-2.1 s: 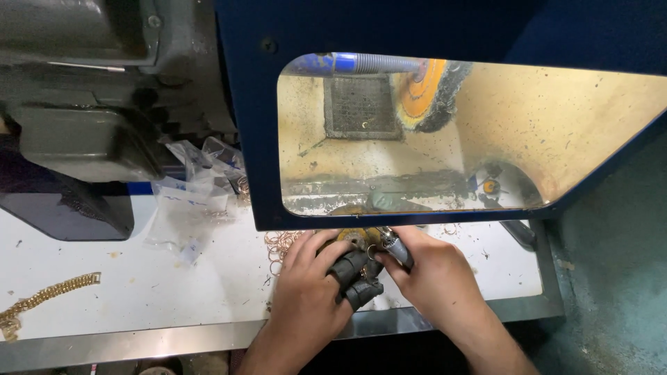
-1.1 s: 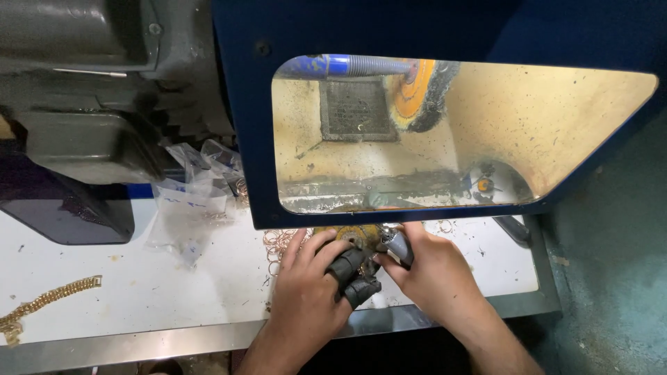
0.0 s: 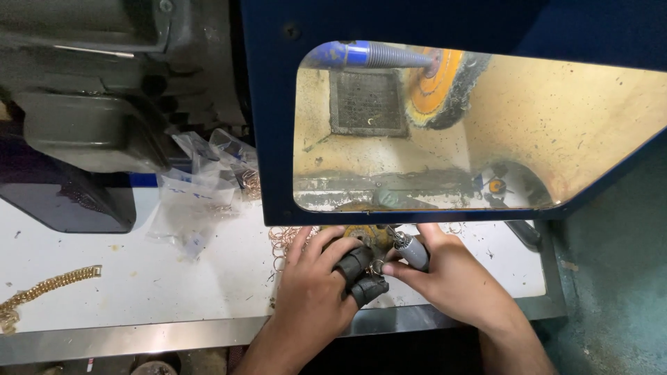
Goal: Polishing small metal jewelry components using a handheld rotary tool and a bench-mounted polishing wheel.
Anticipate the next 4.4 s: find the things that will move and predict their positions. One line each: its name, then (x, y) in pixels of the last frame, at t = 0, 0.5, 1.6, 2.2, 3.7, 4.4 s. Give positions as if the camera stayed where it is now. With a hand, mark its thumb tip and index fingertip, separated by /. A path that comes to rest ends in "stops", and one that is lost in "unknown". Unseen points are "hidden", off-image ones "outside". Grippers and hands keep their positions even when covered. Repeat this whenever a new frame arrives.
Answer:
left hand: (365, 283)/(359, 257) (357, 289)/(359, 262) (359, 287)/(366, 263) (345, 286)/(361, 260) (354, 287)/(365, 262) (377, 284)/(371, 262)
right hand: (387, 267)/(407, 257) (380, 267)/(401, 257) (376, 272)/(379, 232) (379, 269)/(383, 232) (377, 270)/(402, 235) (376, 273)/(399, 217)

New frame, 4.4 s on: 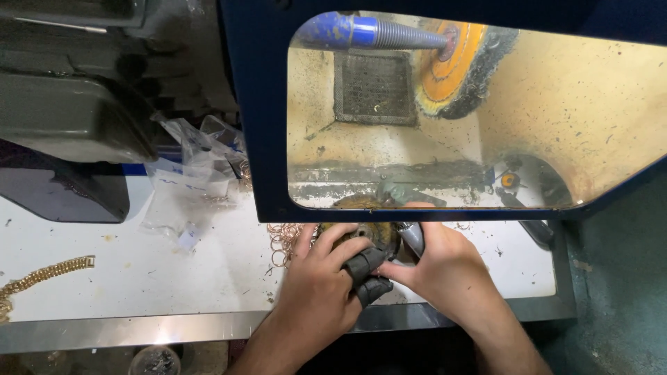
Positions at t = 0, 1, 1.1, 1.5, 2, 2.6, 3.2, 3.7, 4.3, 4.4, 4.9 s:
gray handheld rotary tool: (413, 239) (455, 248) (459, 248) (454, 253) (427, 269) stops
left hand: (379, 282)/(374, 259) (351, 295)/(359, 280) (354, 288)/(359, 279) (354, 288)/(358, 278) (350, 281)/(369, 263) (360, 279)/(373, 255) (364, 282)/(372, 261) (364, 282)/(376, 259) (371, 280)/(378, 257) (374, 282)/(375, 259) (377, 279)/(377, 257)
right hand: (378, 268)/(405, 211) (437, 251)/(463, 238) (439, 250)/(465, 234) (440, 265)/(465, 248) (408, 282)/(419, 259) stops

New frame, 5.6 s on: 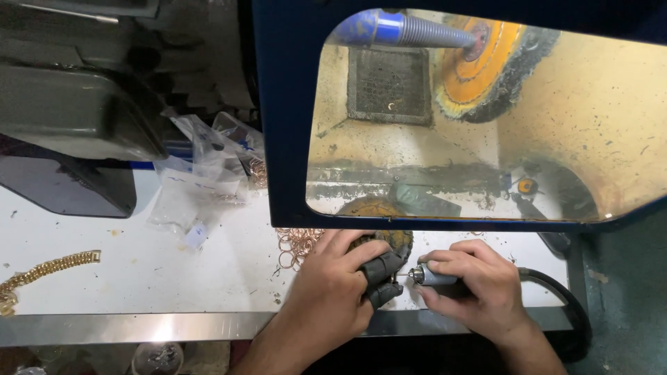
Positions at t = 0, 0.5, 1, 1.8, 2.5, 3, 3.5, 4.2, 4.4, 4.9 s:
gray handheld rotary tool: (439, 275) (439, 275) (438, 274) (437, 276) (503, 265) (510, 262) (520, 243) (485, 257) (427, 252) (459, 261)
left hand: (368, 287)/(385, 257) (377, 285)/(388, 261) (372, 286)/(385, 264) (369, 287)/(386, 262) (380, 298)/(391, 269) (316, 270)/(294, 233) (300, 264)/(290, 224) (303, 262)/(295, 230) (305, 270)/(299, 236) (377, 313)/(393, 274)
right hand: (417, 288)/(433, 268) (417, 285)/(433, 266) (418, 284)/(432, 265) (417, 286)/(432, 268) (482, 256)/(509, 254) (488, 260)/(521, 252) (491, 244)/(515, 200) (454, 264)/(465, 227) (401, 265)/(404, 228) (432, 263)/(440, 231)

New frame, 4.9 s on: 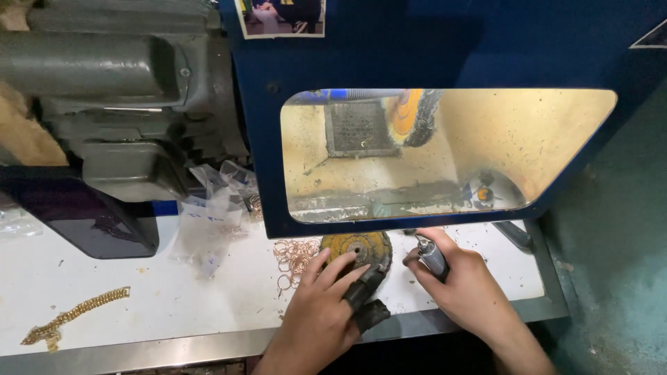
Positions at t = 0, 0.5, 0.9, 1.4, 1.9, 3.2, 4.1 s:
gray handheld rotary tool: (434, 259) (410, 251) (412, 251) (418, 250) (418, 254) (416, 275) (418, 275)
small copper ring: (381, 268) (370, 261) (375, 263) hidden hidden (379, 282) (380, 281)
left hand: (369, 312)/(376, 274) (361, 315)/(372, 275) (363, 312)/(375, 274) (377, 289)/(368, 273) (359, 295)/(365, 271) (356, 290)/(365, 271) (356, 290)/(371, 259)
right hand: (411, 264)/(415, 237) (379, 273)/(402, 258) (385, 276)/(406, 262) (381, 280)/(412, 257) (377, 282)/(426, 238) (399, 290)/(408, 268) (399, 289)/(410, 268)

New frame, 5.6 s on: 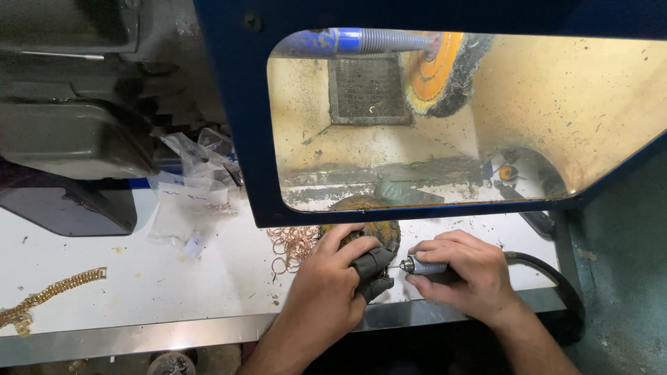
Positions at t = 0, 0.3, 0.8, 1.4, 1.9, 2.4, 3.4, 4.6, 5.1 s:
gray handheld rotary tool: (429, 266) (430, 266) (427, 267) (466, 252) (460, 259) (426, 267) (472, 251) (477, 174) (477, 174)
left hand: (375, 278)/(374, 251) (367, 279)/(371, 251) (367, 280)/(373, 252) (366, 285)/(376, 267) (362, 282)/(372, 241) (357, 281)/(374, 246) (368, 288)/(355, 246) (374, 340)/(359, 324) unknown
right hand: (407, 279)/(422, 257) (408, 280)/(421, 259) (405, 279)/(420, 261) (443, 253)/(465, 241) (438, 263)/(459, 249) (405, 281)/(418, 260) (450, 252)/(473, 242) (425, 324)/(422, 294) (387, 367)/(376, 348)

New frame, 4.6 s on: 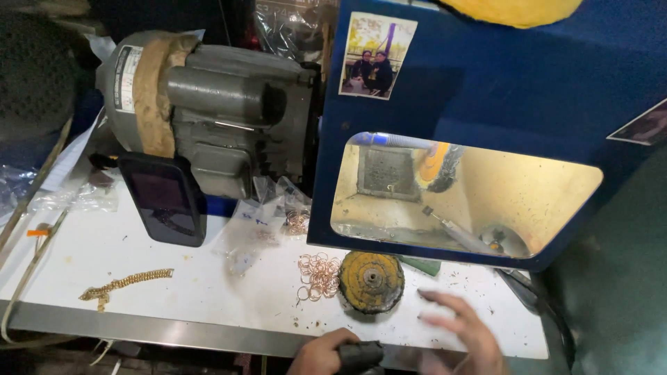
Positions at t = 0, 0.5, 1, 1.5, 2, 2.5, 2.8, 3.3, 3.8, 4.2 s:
clear plastic bag with blue writing: (248, 235) (248, 235) (248, 235) (248, 235) (289, 309) (360, 350) (359, 341) (353, 346) (335, 356) (317, 369)
right hand: (422, 352)/(420, 320) outside/(378, 370) (537, 272)/(541, 263) (513, 253)/(524, 221) (432, 352)/(454, 315) (392, 341)/(382, 337) (398, 342)/(398, 340) (393, 356)/(379, 350) outside outside

